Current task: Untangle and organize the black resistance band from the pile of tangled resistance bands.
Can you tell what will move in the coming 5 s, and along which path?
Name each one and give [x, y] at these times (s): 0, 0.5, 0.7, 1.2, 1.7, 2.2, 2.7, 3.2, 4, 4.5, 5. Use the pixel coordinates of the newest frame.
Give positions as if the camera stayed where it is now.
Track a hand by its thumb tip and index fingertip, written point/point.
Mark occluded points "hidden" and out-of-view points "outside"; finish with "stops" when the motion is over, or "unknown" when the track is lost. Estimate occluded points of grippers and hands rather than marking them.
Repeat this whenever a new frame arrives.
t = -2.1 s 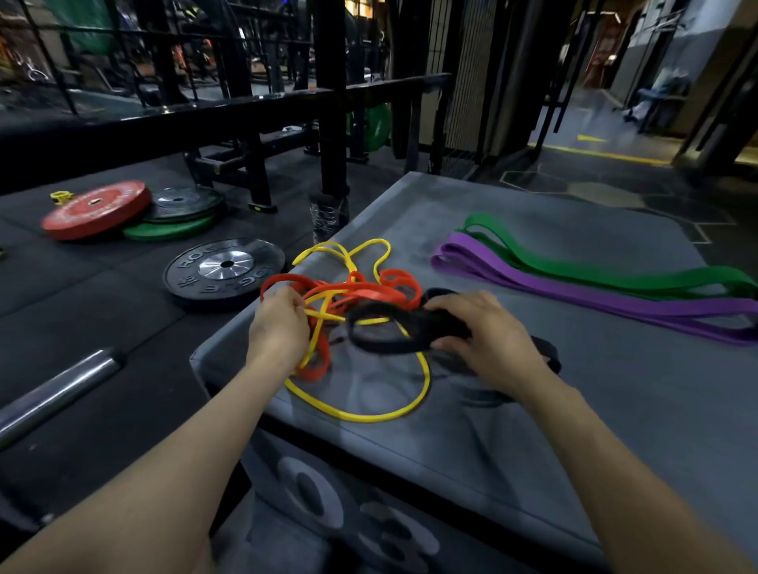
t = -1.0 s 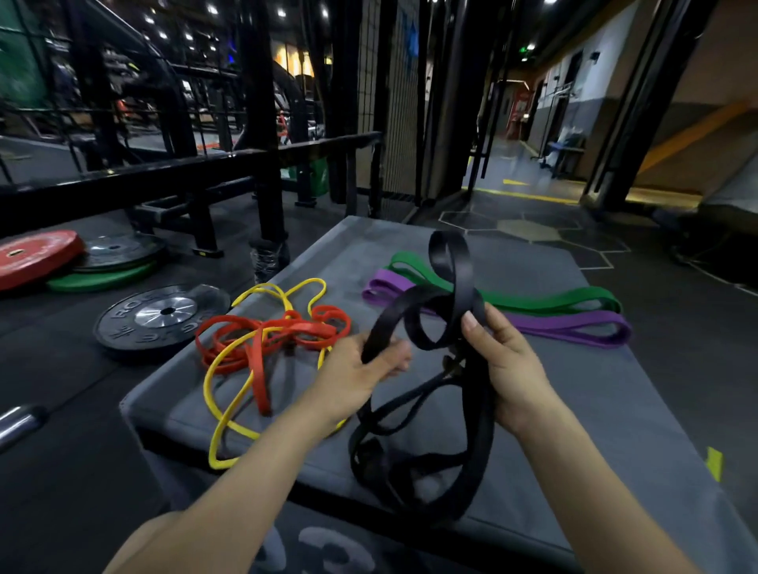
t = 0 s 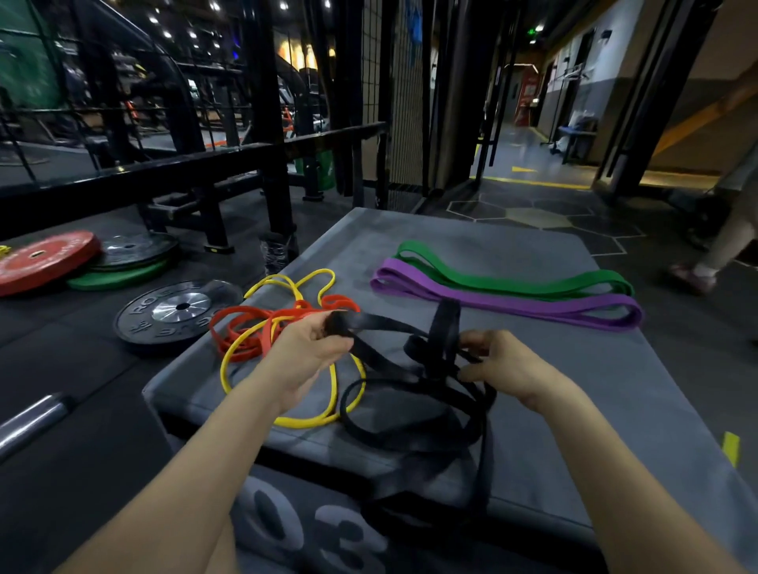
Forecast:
black resistance band: [429, 391] [425, 365] [428, 369] [398, 283] [325, 159] [369, 157] [375, 179] [480, 220] [497, 278] [488, 309] [466, 295]
left hand: [350, 338]/[358, 319] [362, 264]/[371, 245] [383, 206]/[396, 180] outside outside outside outside outside [219, 151]/[205, 163] [419, 70]/[392, 132] outside
right hand: [459, 376]/[441, 353] [489, 276]/[466, 257] [404, 221]/[388, 220] [352, 57]/[362, 64] outside outside [379, 52]/[370, 34] [423, 155]/[415, 136] [433, 107]/[432, 131] [421, 109]/[410, 154] [432, 220]/[448, 213]

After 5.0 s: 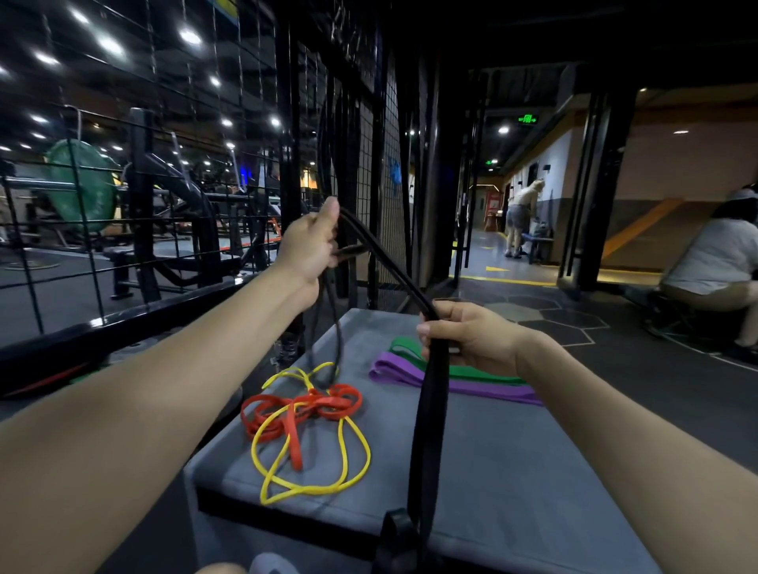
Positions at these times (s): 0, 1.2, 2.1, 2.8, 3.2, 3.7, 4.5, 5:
black resistance band: [436, 373] [465, 408] [438, 279] [449, 285] [386, 378] [345, 389] [335, 370] [396, 350]
left hand: [333, 198]/[343, 220] [460, 257]/[456, 304] [388, 284]/[396, 332] [433, 265]/[412, 284] [356, 260]/[350, 280] [330, 267]/[323, 291] [347, 192]/[345, 220] [339, 163]/[341, 193]
right hand: [415, 332]/[424, 329] [441, 307]/[438, 305] [464, 295]/[471, 312] [465, 302]/[461, 317] [481, 407]/[474, 412] [497, 452]/[516, 447] [390, 303]/[399, 301] [424, 266]/[418, 283]

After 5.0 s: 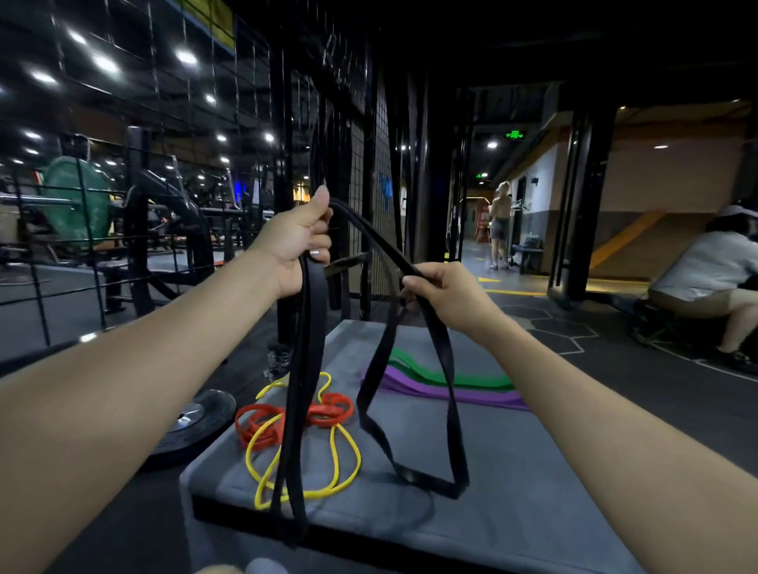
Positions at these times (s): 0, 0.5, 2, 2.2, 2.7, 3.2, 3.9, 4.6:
black resistance band: [379, 355] [356, 356] [445, 363] [452, 378] [330, 396] [339, 385] [392, 470] [417, 418]
left hand: [326, 188]/[328, 214] [359, 187]/[364, 210] [365, 285]/[368, 303] [409, 282]/[402, 293] [338, 239]/[340, 251] [303, 272]/[311, 294] [432, 421]/[420, 415] [410, 424]/[399, 420]
right hand: [404, 278]/[399, 294] [396, 245]/[376, 239] [426, 247]/[419, 269] [420, 246]/[407, 260] [426, 392]/[415, 377] [481, 410]/[481, 411] [436, 430]/[434, 428] [464, 453]/[471, 452]

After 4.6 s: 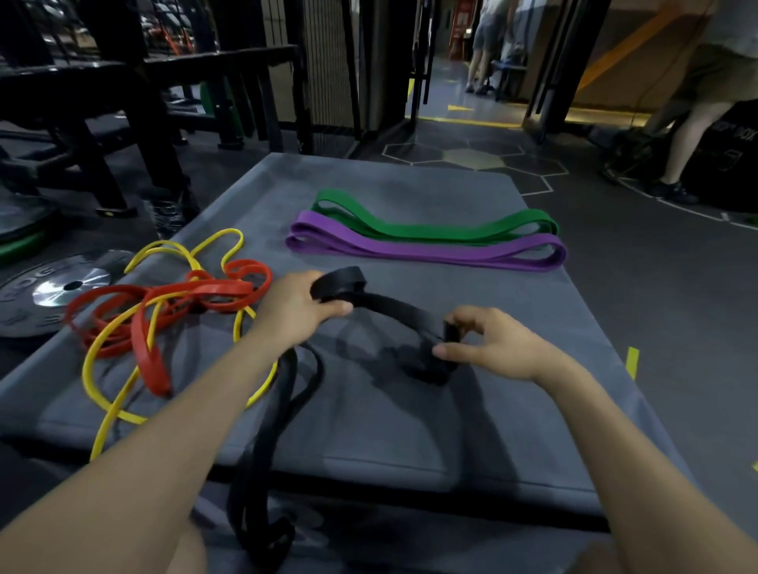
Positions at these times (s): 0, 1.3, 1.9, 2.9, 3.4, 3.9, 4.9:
black resistance band: [361, 298] [278, 320] [266, 206] hidden [214, 216] [121, 244] [244, 226]
left hand: [351, 305]/[334, 302] [250, 178]/[239, 214] unknown
right hand: [432, 346]/[441, 341] [471, 332]/[495, 328] [352, 16]/[387, 60] unknown

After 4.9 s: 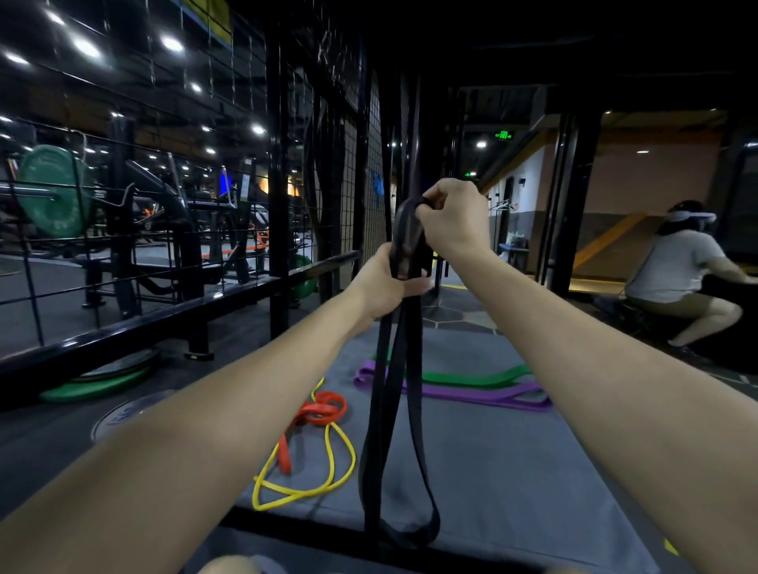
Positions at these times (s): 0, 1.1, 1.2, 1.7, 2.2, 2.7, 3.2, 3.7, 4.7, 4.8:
black resistance band: [397, 367] [430, 331] [422, 336] [457, 395] stops
left hand: [432, 284]/[417, 258] [367, 346]/[374, 343] [364, 345]/[371, 344] [429, 404]/[438, 397] [435, 407]/[445, 400] [434, 407]/[445, 399] [404, 395]/[407, 392] [403, 406]/[412, 391] [414, 405]/[425, 390] [414, 406]/[425, 390]
right hand: [424, 204]/[419, 205] [516, 330]/[519, 325] [502, 345]/[505, 341] [557, 413]/[559, 412] [562, 426]/[556, 402] [518, 439]/[507, 423] [516, 430]/[506, 417] [510, 425]/[499, 407] [507, 442]/[496, 417] [503, 443]/[495, 415]

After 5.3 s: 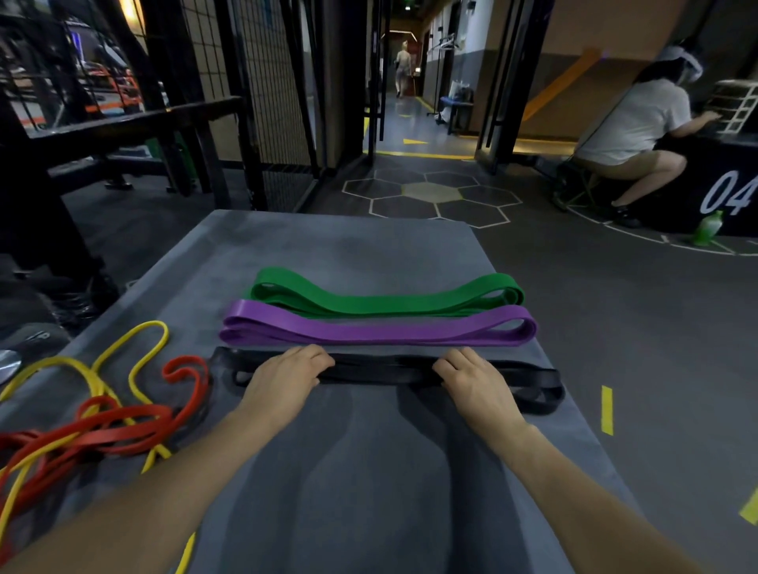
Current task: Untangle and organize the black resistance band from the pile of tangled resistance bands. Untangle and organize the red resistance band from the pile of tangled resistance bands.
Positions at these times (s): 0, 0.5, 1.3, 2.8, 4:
black resistance band: [385, 369] [377, 370] [336, 412] stops
red resistance band: [101, 432] [101, 432] outside outside outside
yellow resistance band: [107, 408] [107, 408] [107, 408] outside outside
left hand: [317, 375]/[333, 355] [304, 386]/[315, 348] [16, 503]/outside outside [67, 506]/[69, 446]
right hand: [454, 394]/[443, 379] [427, 382]/[415, 359] [122, 473]/[128, 427] [71, 416]/[62, 416] [256, 353]/[238, 365]

